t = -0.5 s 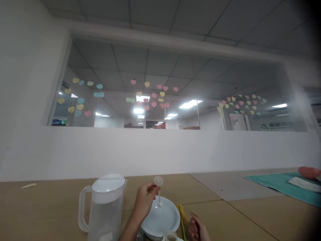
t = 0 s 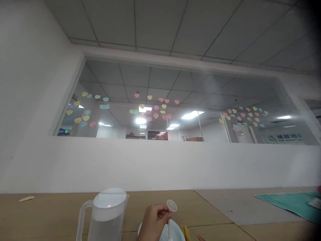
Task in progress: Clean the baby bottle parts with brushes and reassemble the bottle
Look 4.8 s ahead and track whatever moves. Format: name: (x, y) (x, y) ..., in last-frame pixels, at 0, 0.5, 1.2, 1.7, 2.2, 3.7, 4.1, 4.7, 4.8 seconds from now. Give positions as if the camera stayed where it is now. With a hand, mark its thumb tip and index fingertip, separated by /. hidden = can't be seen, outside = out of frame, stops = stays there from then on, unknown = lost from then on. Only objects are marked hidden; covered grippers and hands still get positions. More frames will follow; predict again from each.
clear weighted straw with round disc top: (170, 216) (171, 228) outside outside stops
bottle nipple with white collar ring: outside outside outside outside hidden (193, 240) (192, 235) outside outside
left hand: (170, 214)/(172, 214) (169, 224)/(172, 225) outside (145, 239)/(147, 238) unknown

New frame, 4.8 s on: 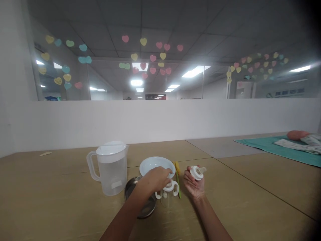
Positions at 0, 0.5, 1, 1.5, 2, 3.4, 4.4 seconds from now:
bottle nipple with white collar ring: (197, 173) (196, 173) (191, 171) (190, 168) (185, 167) (174, 182) (178, 179)
left hand: (170, 179)/(172, 173) (174, 180)/(173, 174) (185, 181)/(188, 179) (184, 176)/(183, 176) (169, 165)/(168, 167) (158, 188)/(160, 177) (168, 180)/(164, 174)
right hand: (196, 165)/(191, 170) (194, 165)/(190, 171) (189, 164)/(185, 172) (188, 164)/(183, 166) (192, 162)/(177, 161) (182, 174)/(165, 177) (187, 172)/(168, 172)

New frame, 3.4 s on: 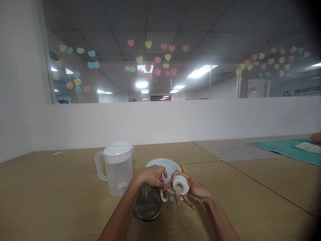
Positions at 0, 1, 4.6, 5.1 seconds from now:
bottle nipple with white collar ring: (181, 185) (185, 183) (201, 203) (201, 199)
left hand: (164, 191)/(166, 180) (174, 184)/(170, 177) (197, 229)/outside unknown
right hand: (189, 178)/(171, 180) (195, 176)/(174, 175) (198, 177)/(188, 203) (204, 181)/(194, 206)

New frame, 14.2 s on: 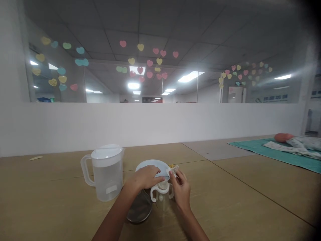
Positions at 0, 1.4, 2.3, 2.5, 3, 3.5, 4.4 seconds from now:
bottle nipple with white collar ring: (173, 172) (172, 180) (176, 179) (172, 181) (170, 185) (171, 184) (168, 188)
left hand: (165, 177)/(161, 175) (163, 172)/(163, 173) (164, 171)/(167, 174) (161, 174)/(163, 178) (158, 177)/(161, 176) (162, 178)/(160, 183) (160, 185)/(160, 181)
right hand: (171, 172)/(170, 169) (176, 174)/(168, 173) (180, 174)/(170, 173) (176, 176)/(166, 175) (172, 180)/(164, 179) (174, 180)/(165, 177) (171, 186)/(163, 180)

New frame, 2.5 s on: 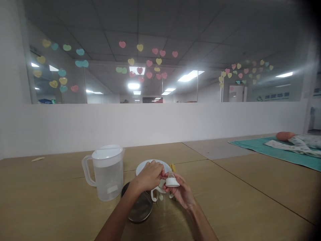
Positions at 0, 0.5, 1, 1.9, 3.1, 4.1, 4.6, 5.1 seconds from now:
bottle nipple with white collar ring: (172, 181) (170, 184) (171, 184) (168, 187) (188, 185) stops
left hand: (161, 174)/(163, 177) (158, 176)/(162, 176) (162, 177)/(160, 182) (160, 184)/(160, 181) (184, 195)/(181, 186) (188, 194)/(181, 191) (185, 185)/(181, 188) (188, 187)/(181, 189)
right hand: (175, 175)/(166, 174) (172, 180)/(164, 178) (174, 179)/(165, 176) (171, 185)/(163, 180) (188, 173)/(181, 184) (187, 173)/(183, 185) stops

